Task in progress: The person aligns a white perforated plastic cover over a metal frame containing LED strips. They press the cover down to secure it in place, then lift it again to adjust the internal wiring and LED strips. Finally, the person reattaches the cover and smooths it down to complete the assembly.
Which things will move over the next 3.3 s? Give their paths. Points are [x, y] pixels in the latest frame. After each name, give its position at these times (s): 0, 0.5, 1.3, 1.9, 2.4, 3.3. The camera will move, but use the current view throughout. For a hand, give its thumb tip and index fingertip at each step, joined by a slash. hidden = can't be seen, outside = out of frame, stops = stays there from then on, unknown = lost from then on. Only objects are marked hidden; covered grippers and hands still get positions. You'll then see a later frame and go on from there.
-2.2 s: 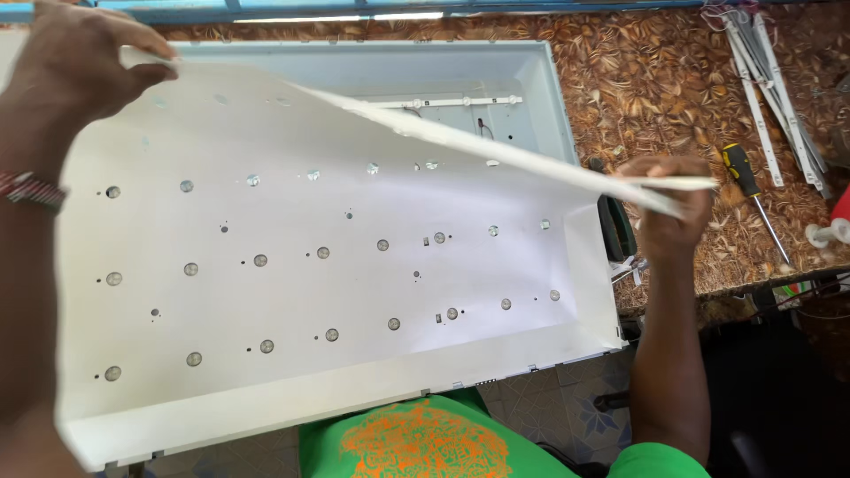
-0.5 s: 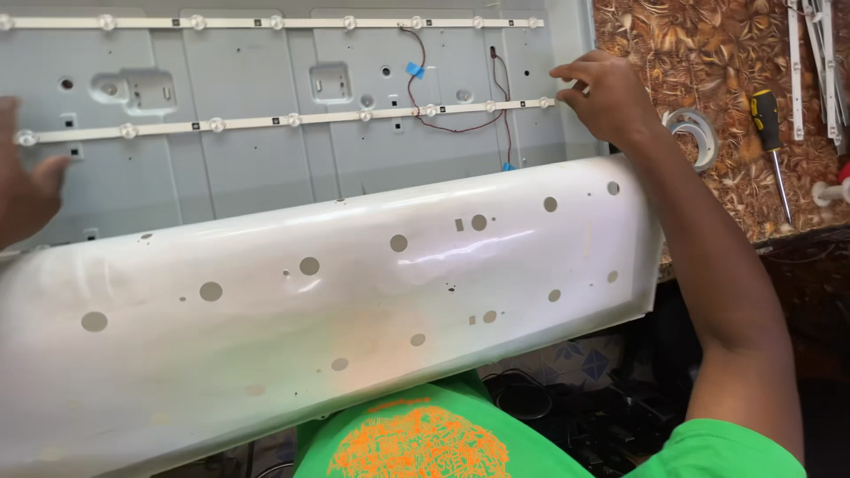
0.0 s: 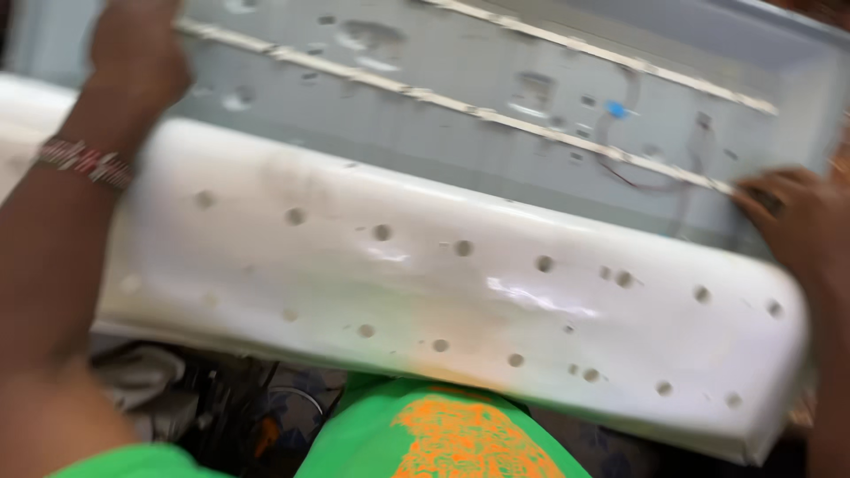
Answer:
white LED strip with round lenses: [418, 94] [491, 112] [492, 117] [493, 117] [433, 95] [483, 112]
left hand: [166, 53]/[180, 33] [194, 32]/[206, 12] [215, 52]/[216, 28] [215, 45]/[220, 26] [211, 40]/[215, 27] [217, 28]/[222, 15]
right hand: [736, 200]/[742, 187] [739, 205]/[739, 190] [739, 204]/[739, 195] [740, 204]/[741, 194] [738, 210]/[745, 201] [501, 121]/[519, 141]

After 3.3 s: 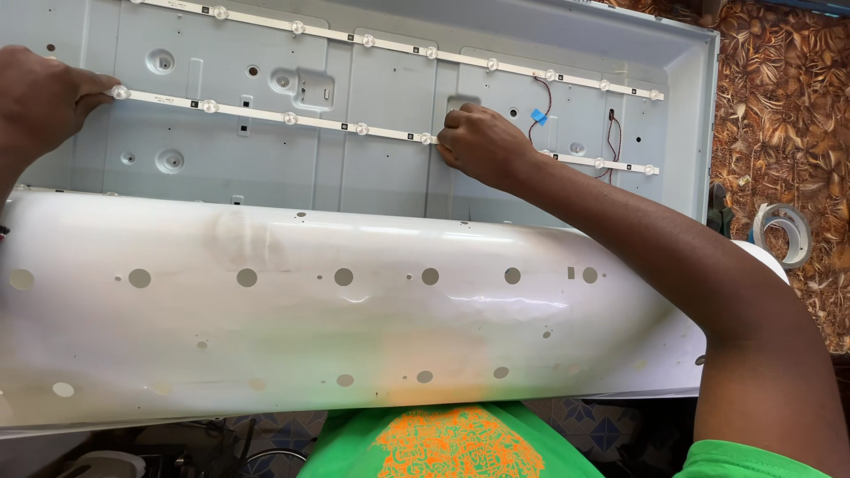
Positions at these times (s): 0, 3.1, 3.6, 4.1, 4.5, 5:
white LED strip with round lenses: [418, 137] [376, 129] [389, 132] [448, 147] [443, 140] [441, 143]
right hand: [438, 145]/[459, 161] [625, 176]/[631, 171] [634, 181]/[638, 180] [669, 192]/[669, 175] [678, 188]/[719, 147] [682, 186]/[700, 148]

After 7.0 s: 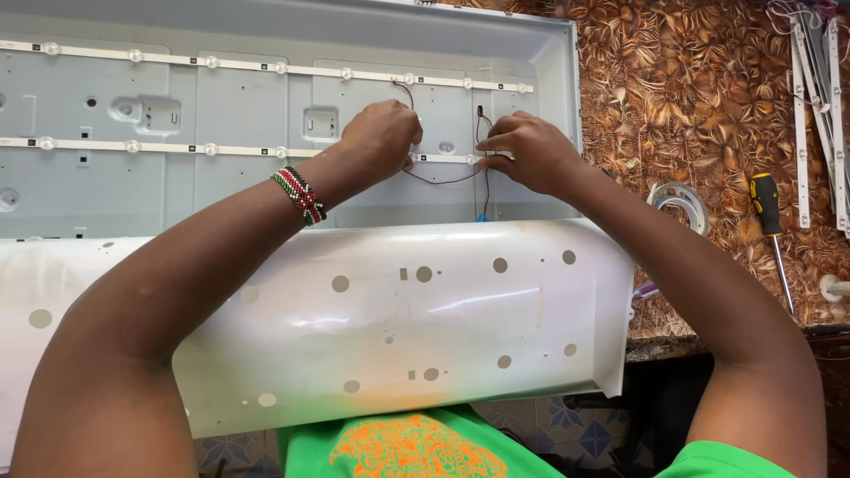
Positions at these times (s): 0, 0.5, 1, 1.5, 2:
left hand: [406, 165]/[412, 150] [375, 164]/[386, 156] [388, 173]/[392, 161] [385, 164]/[382, 161] [382, 161]/[374, 157]
right hand: [484, 169]/[479, 156] [481, 165]/[494, 171] [484, 165]/[492, 162] stops

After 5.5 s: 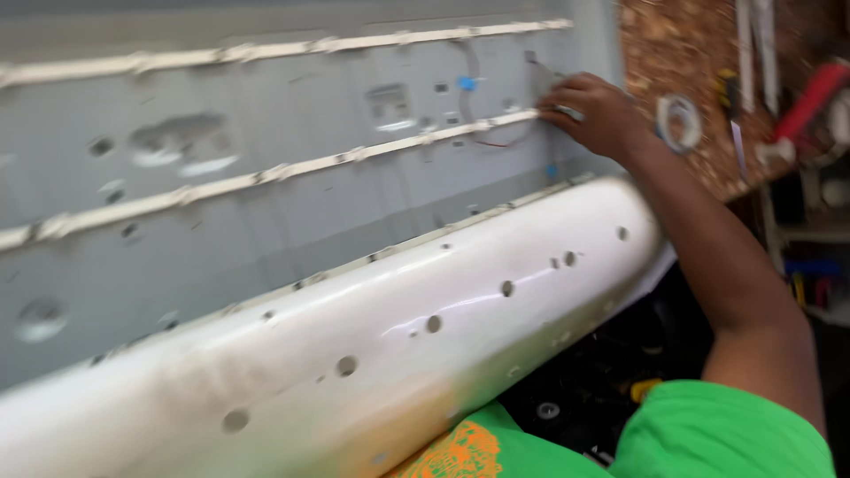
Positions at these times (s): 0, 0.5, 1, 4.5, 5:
white perforated plastic cover sheet: [345, 365] [345, 365] [463, 267] [391, 156] [388, 151]
white LED strip with round lenses: [282, 171] [320, 136] [320, 136] hidden hidden
right hand: [544, 121]/[541, 110] [611, 51]/[606, 38] [695, 332]/[691, 214] unknown

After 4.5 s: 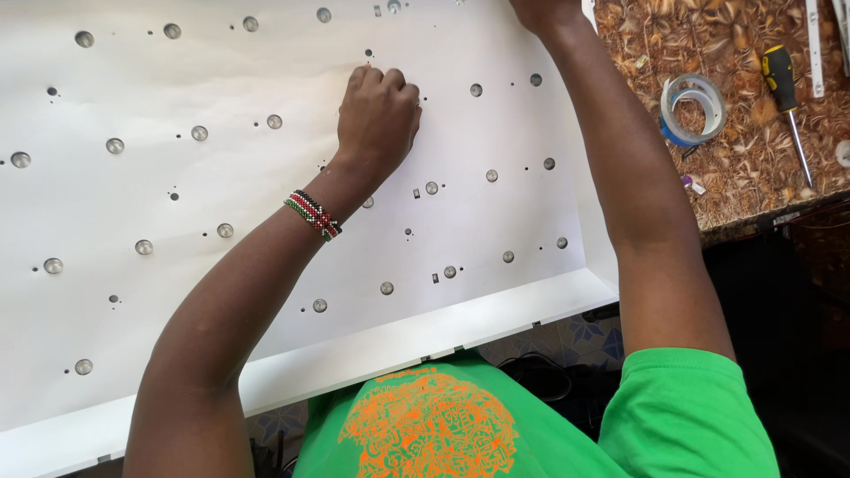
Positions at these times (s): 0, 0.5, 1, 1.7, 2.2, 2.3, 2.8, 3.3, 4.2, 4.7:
white perforated plastic cover sheet: [266, 186] [273, 180] [278, 176] [278, 172] [277, 173] [274, 172] [258, 176] [269, 171] [244, 187] [201, 195]
left hand: [420, 111]/[408, 109] [407, 112]/[406, 105] [397, 116]/[397, 108] [396, 115]/[395, 104] [399, 109]/[401, 104] [401, 108]/[399, 109] [397, 124]/[381, 105] [417, 169]/[374, 112] [386, 187]/[322, 122] [307, 195]/[238, 138]

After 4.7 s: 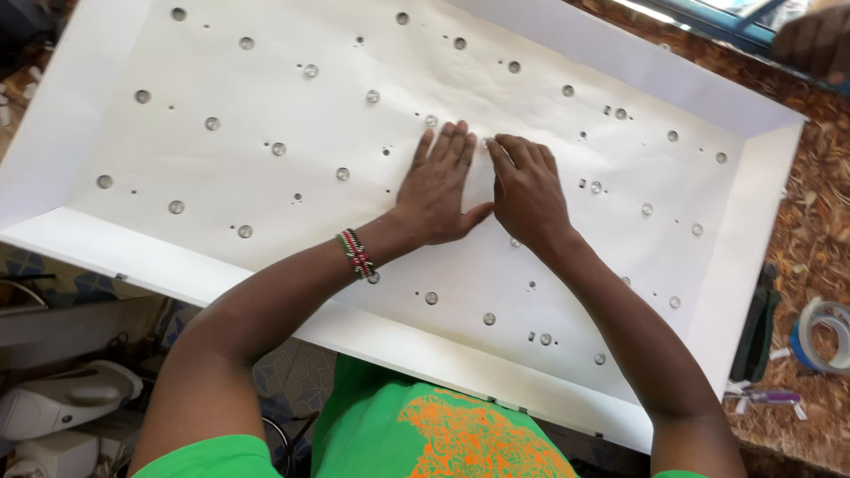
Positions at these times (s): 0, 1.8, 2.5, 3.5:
white perforated plastic cover sheet: [418, 166] [385, 149] [349, 137] [389, 143]
left hand: [495, 213]/[471, 143] [236, 66]/[241, 27] unknown
right hand: [501, 172]/[490, 148] [267, 91]/[262, 54] [251, 80]/[251, 55] [539, 1]/outside

